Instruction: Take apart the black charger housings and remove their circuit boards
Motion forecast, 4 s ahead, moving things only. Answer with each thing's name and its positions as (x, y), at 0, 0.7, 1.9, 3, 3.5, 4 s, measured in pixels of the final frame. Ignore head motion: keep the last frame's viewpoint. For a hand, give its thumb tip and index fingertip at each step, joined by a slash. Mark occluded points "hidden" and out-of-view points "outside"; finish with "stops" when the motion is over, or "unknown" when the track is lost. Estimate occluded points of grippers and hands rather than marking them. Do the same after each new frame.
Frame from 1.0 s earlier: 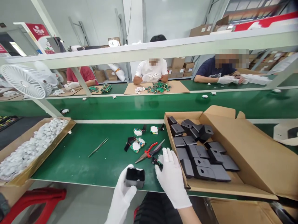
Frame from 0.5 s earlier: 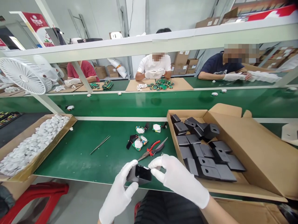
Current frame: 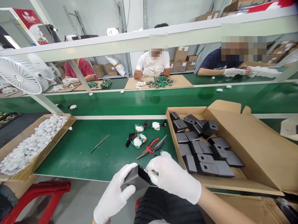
black charger housing: (137, 178) (101, 218) outside hidden hidden (111, 198)
small metal blade: (147, 171) (113, 202) hidden hidden hidden (125, 185)
left hand: (133, 184)/(134, 165) outside/(102, 197) outside/(65, 215) unknown
right hand: (154, 173)/(157, 178) (117, 203)/(114, 211) (93, 204)/(98, 206) (110, 210)/(108, 198) unknown

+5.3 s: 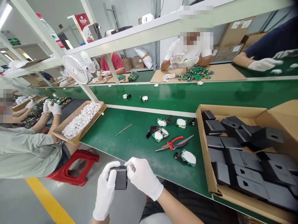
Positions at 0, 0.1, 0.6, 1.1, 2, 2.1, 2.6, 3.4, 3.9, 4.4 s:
black charger housing: (119, 178) (118, 179) (116, 173) (123, 167) (146, 180) (146, 183) (145, 183) (147, 192) (146, 187) (151, 187)
small metal blade: (131, 168) (131, 169) hidden hidden hidden hidden hidden (137, 181) (139, 175) hidden
left hand: (115, 167)/(117, 165) (114, 170)/(116, 167) (110, 164)/(113, 160) (113, 167)/(114, 159) (121, 167)/(116, 175) (119, 166)/(112, 175) (130, 178)/(136, 181) (135, 179)/(129, 185) (133, 174)/(128, 182) (140, 171)/(134, 179)
right hand: (129, 167)/(124, 168) (128, 168)/(126, 170) (128, 181)/(128, 185) (123, 178)/(128, 155) (146, 192)/(142, 177) (147, 195)/(140, 177) (148, 196)/(139, 178) (148, 204)/(144, 191) (147, 197)/(143, 187) (149, 195)/(142, 181)

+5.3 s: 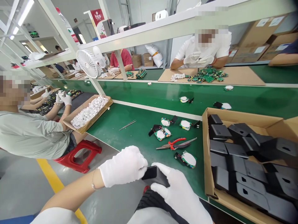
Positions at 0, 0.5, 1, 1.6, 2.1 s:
black charger housing: (155, 177) (158, 175) (156, 176) (163, 176) (164, 188)
left hand: (142, 164)/(136, 171) (138, 165)/(144, 166) (140, 161)/(141, 167) (134, 150)/(134, 158) (158, 195)/(171, 173)
right hand: (155, 185)/(148, 177) (156, 183)/(153, 164) (161, 177)/(155, 165) (161, 183)/(159, 163) (157, 188)/(155, 170)

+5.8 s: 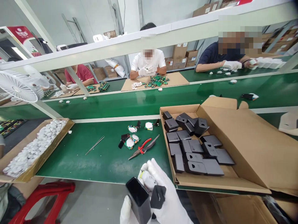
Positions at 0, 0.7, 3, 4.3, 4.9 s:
black charger housing: hidden (136, 198) (139, 199) (138, 198) (139, 204)
circuit board with attached black plug cover: (149, 182) (171, 178) (156, 195) (155, 191) (157, 200)
right hand: (147, 192)/(147, 168) (188, 172)/(172, 157) (159, 211)/(158, 176) (158, 208)/(153, 175) (164, 216)/(157, 184)

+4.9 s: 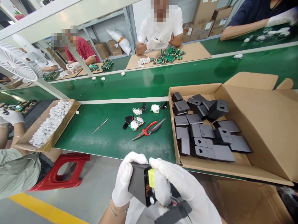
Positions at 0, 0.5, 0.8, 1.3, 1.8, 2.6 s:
black charger housing: (139, 183) (140, 183) (140, 179) (145, 173) (145, 168) (141, 167)
circuit board with attached black plug cover: (159, 186) (159, 187) (158, 184) (160, 177) (150, 168) (142, 164)
left hand: (131, 163)/(143, 164) (133, 163)/(144, 165) (132, 161)/(143, 162) (136, 154)/(149, 158) (135, 157)/(146, 156) (149, 170)/(140, 152)
right hand: (165, 197)/(159, 168) (162, 210)/(162, 168) (161, 191)/(160, 164) (171, 177)/(153, 144) (153, 167)/(145, 149) (153, 160)/(148, 145)

